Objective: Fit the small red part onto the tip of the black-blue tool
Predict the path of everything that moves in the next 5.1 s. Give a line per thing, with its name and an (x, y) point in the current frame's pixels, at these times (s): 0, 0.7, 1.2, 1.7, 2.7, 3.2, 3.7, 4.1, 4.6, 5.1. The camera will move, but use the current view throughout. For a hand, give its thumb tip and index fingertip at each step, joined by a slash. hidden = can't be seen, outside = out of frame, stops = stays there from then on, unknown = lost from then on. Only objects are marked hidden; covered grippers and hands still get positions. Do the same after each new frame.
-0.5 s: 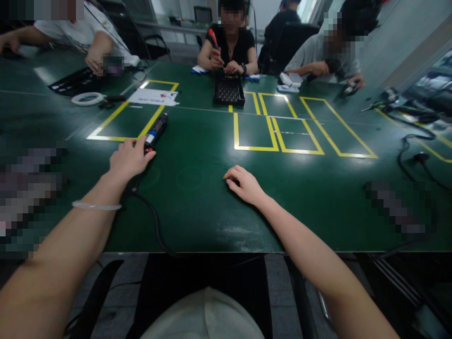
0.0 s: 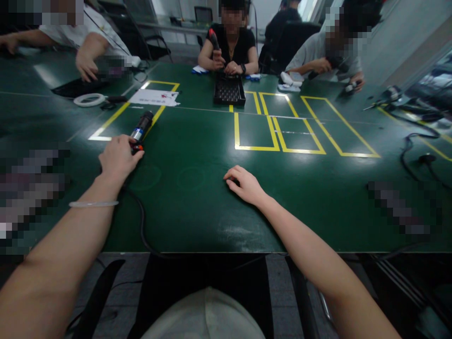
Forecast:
black-blue corded electric screwdriver: (139, 132) (139, 130) (139, 134) (139, 134) (139, 134) (139, 134) (138, 132) (144, 132) (203, 152) (224, 161)
small red part: (140, 148) (133, 135) (218, 182) (223, 180) (221, 178) (223, 178) (225, 176) (224, 177) (222, 178) (224, 181)
left hand: (147, 150)/(135, 142) (142, 139)/(139, 136) (220, 179)/(228, 162) (214, 179)/(220, 176) (219, 180)/(220, 178) (213, 171)/(214, 172) (147, 150)/(131, 143) (155, 153)/(140, 143) (205, 174)/(200, 156) (221, 186)/(220, 166)
right hand: (229, 182)/(225, 182) (228, 181)/(224, 182) (219, 189)/(218, 179) (221, 183)/(223, 180) (222, 182)/(223, 178) (222, 183)/(222, 180) (226, 180)/(225, 175) (226, 180)/(224, 176) (224, 182)/(224, 178) (224, 184)/(223, 181)

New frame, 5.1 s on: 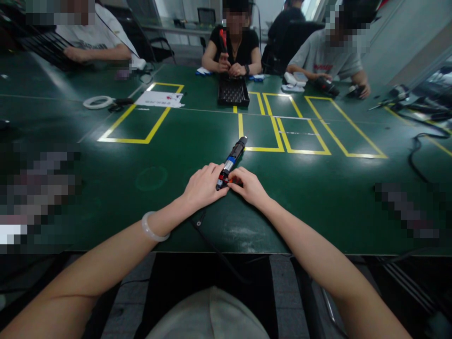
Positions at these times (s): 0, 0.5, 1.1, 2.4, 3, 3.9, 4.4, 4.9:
black-blue corded electric screwdriver: (231, 163) (232, 160) (189, 144) (144, 134) (144, 134) (144, 134) (146, 134) (175, 144)
small red part: (230, 182) (227, 180) (183, 162) (188, 150) (226, 180) stops
left hand: (227, 187)/(226, 167) (229, 184)/(225, 167) (187, 165)/(181, 148) (187, 150)/(191, 147) (221, 176)/(228, 172) (224, 181)/(225, 178) (153, 156)/(138, 141) unknown

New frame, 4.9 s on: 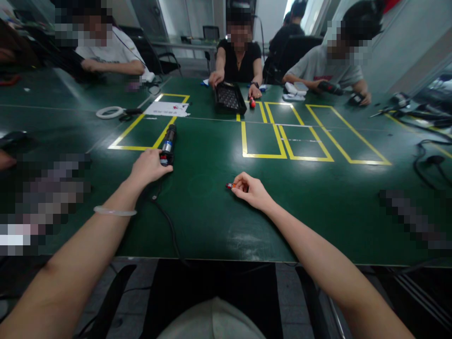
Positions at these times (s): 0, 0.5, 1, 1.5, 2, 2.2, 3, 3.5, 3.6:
black-blue corded electric screwdriver: (182, 152) (224, 166) (234, 171) (236, 169) (226, 164) (205, 154) (152, 141) stops
small red part: (231, 186) (231, 185) (235, 188) (233, 187) (217, 184) (198, 173) (151, 158) (190, 161) (208, 176)

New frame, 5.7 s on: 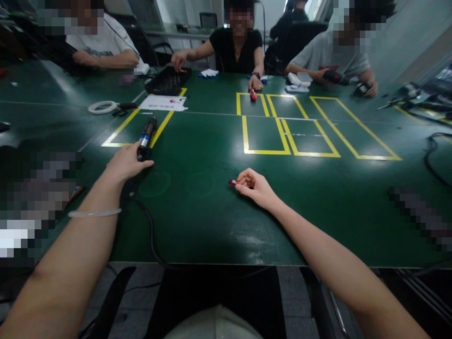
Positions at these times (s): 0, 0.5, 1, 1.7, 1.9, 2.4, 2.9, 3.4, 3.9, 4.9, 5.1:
black-blue corded electric screwdriver: (146, 138) (167, 146) (232, 169) (234, 168) (234, 168) (204, 151) (144, 139) (140, 136) (140, 138) stops
small red part: (233, 183) (236, 180) (235, 185) (232, 187) (232, 187) (201, 172) (147, 155) hidden hidden (230, 185) (234, 186)
left hand: (155, 161)/(142, 145) (174, 168)/(163, 150) (229, 194)/(229, 170) (232, 191)/(230, 171) (233, 189)/(230, 171) (204, 174)/(197, 157) (152, 155)/(139, 144) (142, 151)/(133, 150) (142, 147)/(133, 147) (231, 191)/(235, 178) (232, 188)/(232, 185)
right hand: (234, 188)/(239, 183) (237, 185)/(242, 181) (235, 189)/(238, 185) (235, 192)/(231, 190) (235, 193)/(231, 189) (239, 188)/(235, 181) stops

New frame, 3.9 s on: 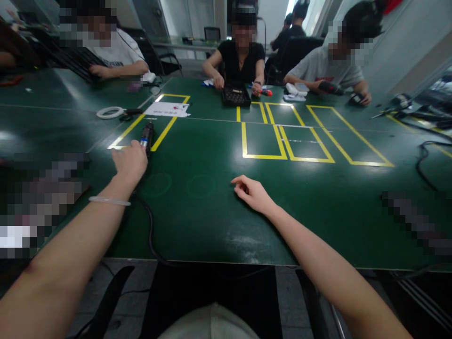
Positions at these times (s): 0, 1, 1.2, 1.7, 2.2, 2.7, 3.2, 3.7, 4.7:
black-blue corded electric screwdriver: (145, 141) (149, 142) (149, 142) (149, 142) (146, 141) (179, 149) (224, 168) (230, 169) (207, 158)
small red part: hidden (228, 186) (232, 187) (229, 187) (231, 186) (229, 185) (231, 183) (229, 187) (201, 177)
left hand: (146, 150)/(137, 150) (229, 192)/(233, 180) (230, 189)/(230, 187) (224, 178)/(222, 184) (153, 159)/(141, 148) (185, 171)/(179, 153) (224, 192)/(224, 170) (227, 195)/(229, 172) (204, 180)/(202, 160)

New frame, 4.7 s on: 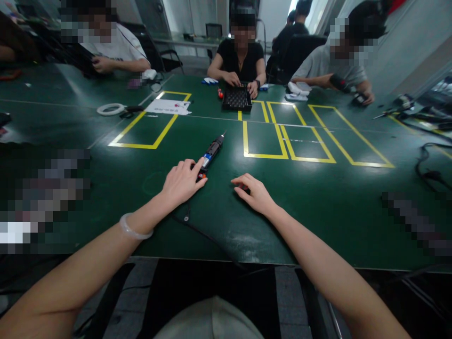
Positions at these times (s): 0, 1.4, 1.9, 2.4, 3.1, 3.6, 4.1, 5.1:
black-blue corded electric screwdriver: (209, 156) (145, 139) (145, 139) (145, 139) (145, 139) (144, 137) (166, 144) (236, 166)
small red part: (203, 176) (193, 154) (232, 189) (232, 187) (233, 183) stops
left hand: (205, 178)/(203, 159) (192, 150)/(195, 152) (231, 193)/(239, 172) (232, 189)/(231, 186) (194, 159)/(191, 149) (150, 156)/(139, 147) unknown

